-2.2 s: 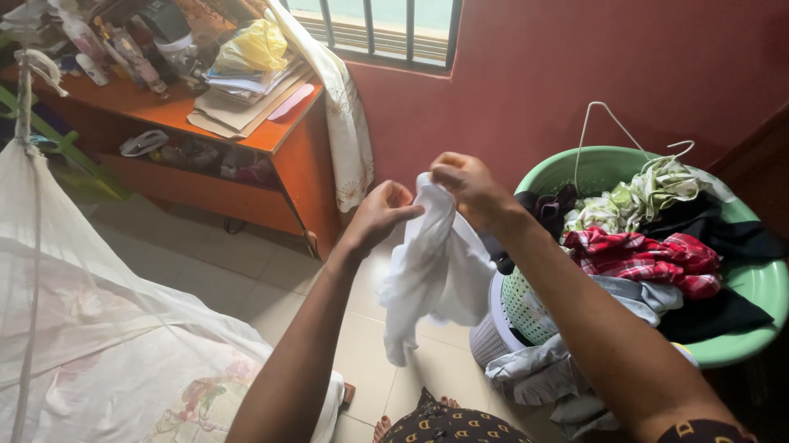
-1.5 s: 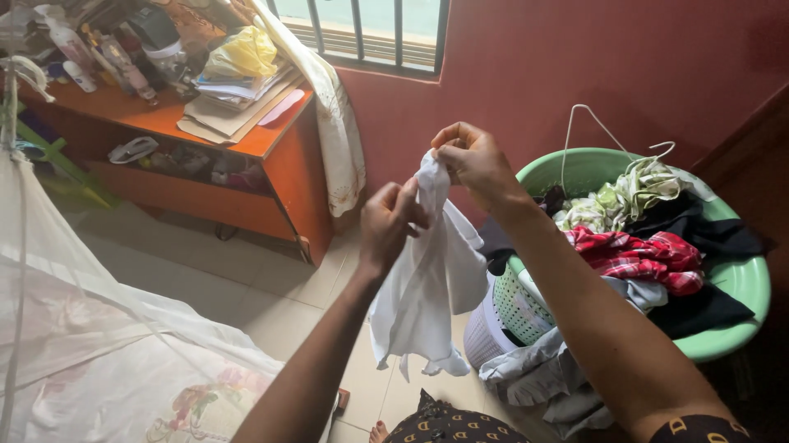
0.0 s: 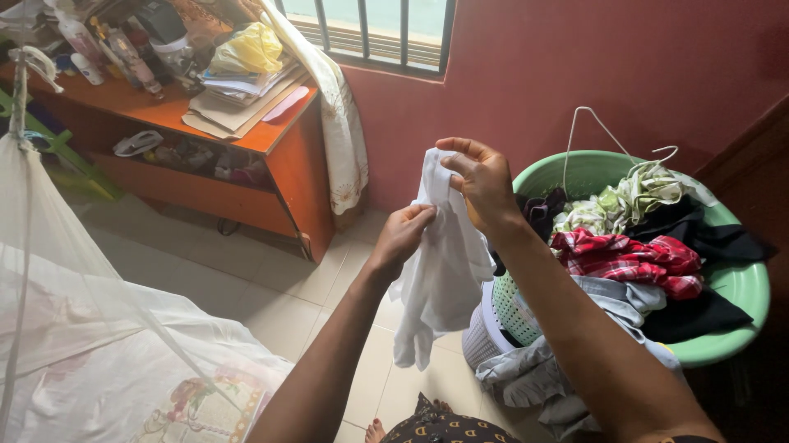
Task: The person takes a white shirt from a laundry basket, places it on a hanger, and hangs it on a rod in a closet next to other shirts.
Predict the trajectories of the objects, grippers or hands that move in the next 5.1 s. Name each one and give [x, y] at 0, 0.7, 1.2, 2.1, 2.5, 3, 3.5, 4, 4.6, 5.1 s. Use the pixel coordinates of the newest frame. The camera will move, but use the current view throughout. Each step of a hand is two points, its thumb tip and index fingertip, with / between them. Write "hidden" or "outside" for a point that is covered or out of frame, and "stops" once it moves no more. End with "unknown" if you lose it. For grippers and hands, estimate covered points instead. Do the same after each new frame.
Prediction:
white button-up shirt: [440, 258] [420, 276] [423, 276] [428, 278] [423, 278] [414, 286] [411, 255] [420, 223] [396, 236] [432, 226]
left hand: [430, 209]/[441, 217] [418, 199]/[431, 199] [421, 205]/[425, 202] [420, 204]/[423, 202] [413, 207]/[418, 204] [412, 210]/[415, 215] [409, 226]/[397, 215] [375, 206]/[372, 201] [372, 201]/[385, 196] [392, 239]/[395, 239]
right hand: [446, 154]/[440, 144] [434, 200]/[440, 198] [439, 199]/[436, 202] [438, 199]/[434, 204] [430, 203]/[429, 207] [424, 215]/[425, 218] [428, 140]/[423, 148] [441, 153]/[437, 154] [420, 159]/[414, 149] [471, 137]/[469, 134]

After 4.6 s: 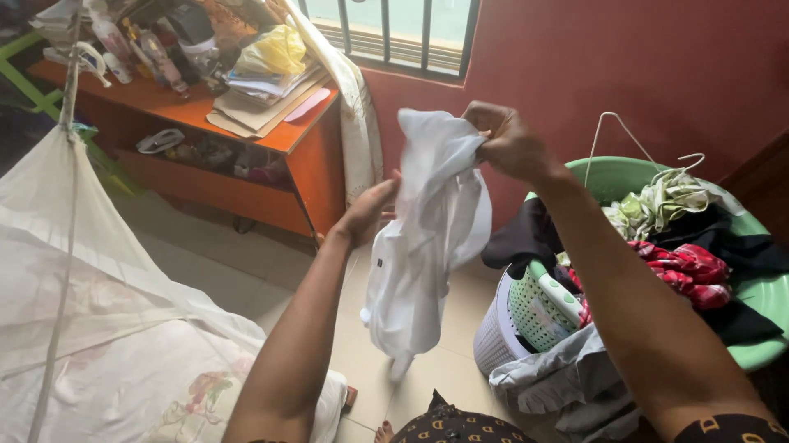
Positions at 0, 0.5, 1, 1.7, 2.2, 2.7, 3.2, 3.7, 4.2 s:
white button-up shirt: [425, 228] [462, 222] [445, 264] [448, 255] [473, 245] [531, 234] [526, 213] [532, 202] [542, 190]
white wire hanger: [637, 154] [637, 154] [637, 154] [637, 154] [637, 154] [637, 154] [694, 142] [667, 140] [760, 110]
left hand: [404, 190]/[417, 186] [419, 231]/[420, 231] [467, 169]/[464, 146] [398, 157]/[400, 161] [484, 152]/[476, 168] [599, 106]/[585, 120] [611, 100]/[571, 107] [595, 100]/[583, 108] [568, 62]/[584, 73]
right hand: [461, 151]/[457, 141] [516, 135]/[515, 131] [469, 173]/[469, 158] [519, 204]/[525, 199] [530, 180]/[526, 188] [624, 148]/[591, 163] [681, 156]/[675, 157] [671, 153]/[671, 150] [753, 111]/[736, 94]

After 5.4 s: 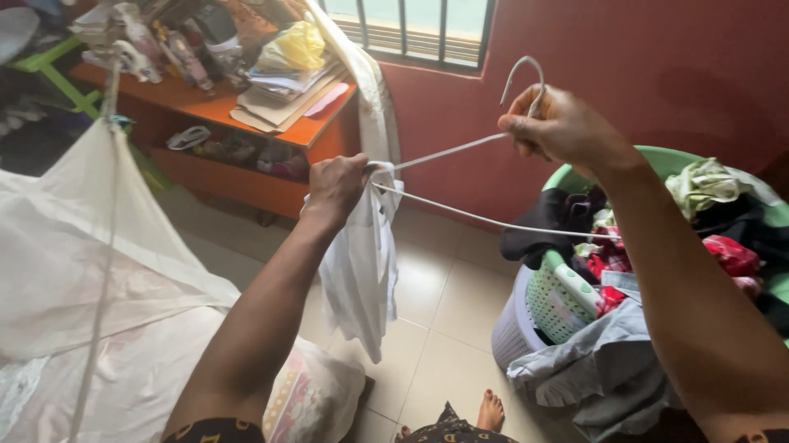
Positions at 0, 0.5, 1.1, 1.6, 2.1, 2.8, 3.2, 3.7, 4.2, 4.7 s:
white button-up shirt: [361, 252] [383, 255] [398, 247] [399, 252] [379, 245] [378, 241] [389, 252] [393, 255] [380, 262] [384, 251]
white wire hanger: [505, 172] [428, 209] [439, 196] [432, 193] [432, 186] [367, 166] [364, 189] [376, 180] [374, 188] [383, 182]
left hand: [383, 165]/[367, 170] [408, 163]/[389, 167] [415, 177]/[415, 165] [410, 165]/[414, 172] [401, 150]/[412, 153] [335, 145]/[342, 136] [344, 171]/[338, 169] [367, 171]/[358, 181] [367, 190]/[361, 185] [356, 183]/[350, 178]
right hand: [505, 120]/[511, 124] [416, 155]/[421, 159] [436, 143]/[436, 161] [434, 140]/[427, 158] [424, 230]/[426, 223] [450, 175]/[455, 167] [439, 156]/[444, 152] [423, 171]/[438, 173] [397, 180]/[412, 175] [373, 156]/[389, 171]

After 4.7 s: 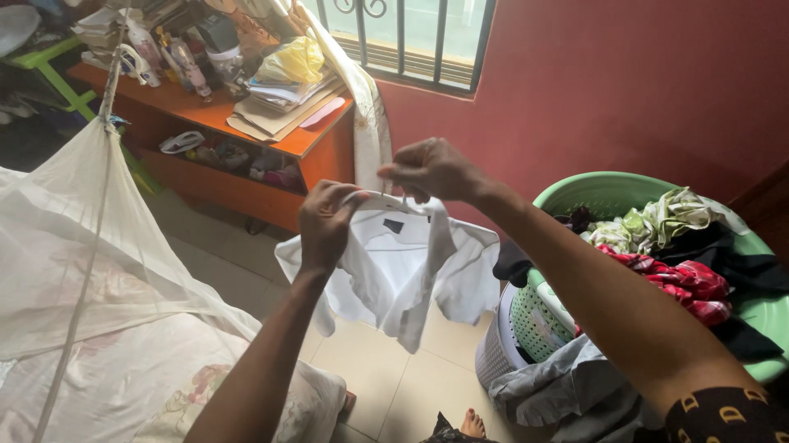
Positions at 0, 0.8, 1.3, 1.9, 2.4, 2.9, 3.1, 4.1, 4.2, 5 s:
white button-up shirt: [388, 265] [397, 277] [380, 263] [384, 258] [383, 259] [404, 255] [416, 260] [422, 263] [419, 264] [371, 244]
white wire hanger: [392, 199] [397, 204] [383, 195] [378, 184] [393, 184] [409, 179] [418, 168] [428, 172] [424, 172] [387, 146]
left hand: [364, 196]/[359, 191] [385, 210]/[387, 205] [367, 197]/[369, 192] [360, 189]/[363, 186] [370, 189]/[370, 182] [355, 194]/[335, 196] [323, 224]/[310, 208] [411, 190]/[388, 170] [416, 182]/[402, 171] [383, 148]/[382, 140]
right hand: [382, 171]/[397, 186] [415, 206]/[434, 205] [432, 187]/[440, 196] [424, 184]/[431, 179] [365, 148]/[375, 153] [379, 147]/[390, 153] [393, 129]/[393, 134] [397, 135]/[404, 137] [397, 138]/[400, 139] [438, 179]/[455, 166]

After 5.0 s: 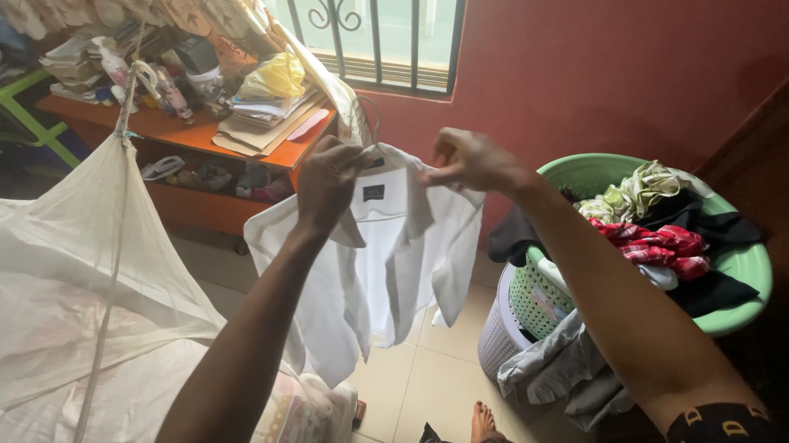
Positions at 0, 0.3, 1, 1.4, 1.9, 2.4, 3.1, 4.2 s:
white button-up shirt: [370, 252] [354, 242] [362, 249] [396, 244] [424, 249] [413, 252] [418, 247] [706, 254]
white wire hanger: [372, 154] [348, 140] [347, 143] [378, 144] [402, 157] [400, 146] [411, 146] outside
left hand: [369, 156]/[366, 150] [338, 145]/[338, 131] [337, 150]/[332, 140] [367, 153]/[364, 142] [377, 163]/[367, 167] [297, 247]/[295, 241] [360, 175]/[367, 167] [753, 43]/[759, 28]
right hand: [425, 179]/[439, 165] [454, 202]/[468, 195] [447, 140]/[448, 141] [361, 110]/[369, 110] [366, 130]/[387, 139] [365, 108]/[384, 119] [416, 115]/[401, 108] outside

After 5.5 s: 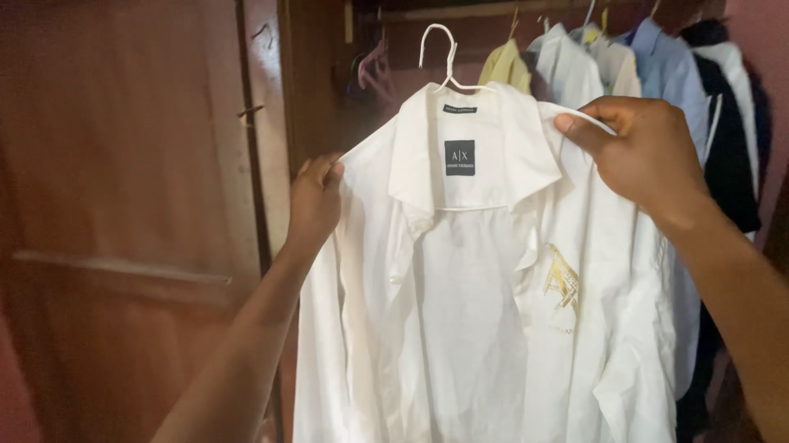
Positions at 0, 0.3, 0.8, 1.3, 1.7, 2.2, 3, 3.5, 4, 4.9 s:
white button-up shirt: [481, 277] [499, 223] [515, 172] [501, 150] [503, 152] [505, 146] [517, 157] [496, 160] [461, 175] [499, 164]
white wire hanger: [451, 89] [458, 42] [484, 6] [494, 7] [499, 25] [504, 16] [506, 33] [495, 34] [471, 49] [493, 40]
yellow shirt on a hanger: [505, 71] [505, 71] [505, 71] [505, 71] [505, 71] [505, 71] [505, 71] [505, 71] [511, 150] [533, 138]
left hand: [337, 166]/[340, 157] [367, 125]/[366, 126] [430, 87]/[433, 78] [458, 62]/[467, 62] [470, 68]/[478, 68] [472, 70]/[479, 72] [471, 97]/[474, 101] [474, 54]/[465, 58] [469, 56]/[457, 69] [469, 68]/[464, 74]
right hand: [558, 124]/[566, 128] [550, 71]/[568, 66] [524, 35]/[535, 42] [510, 46]/[514, 52] [508, 60]/[514, 58] [515, 45]/[522, 50] [510, 57]/[524, 58] [543, 47]/[557, 46] [533, 74]/[536, 72] [506, 43]/[495, 39]

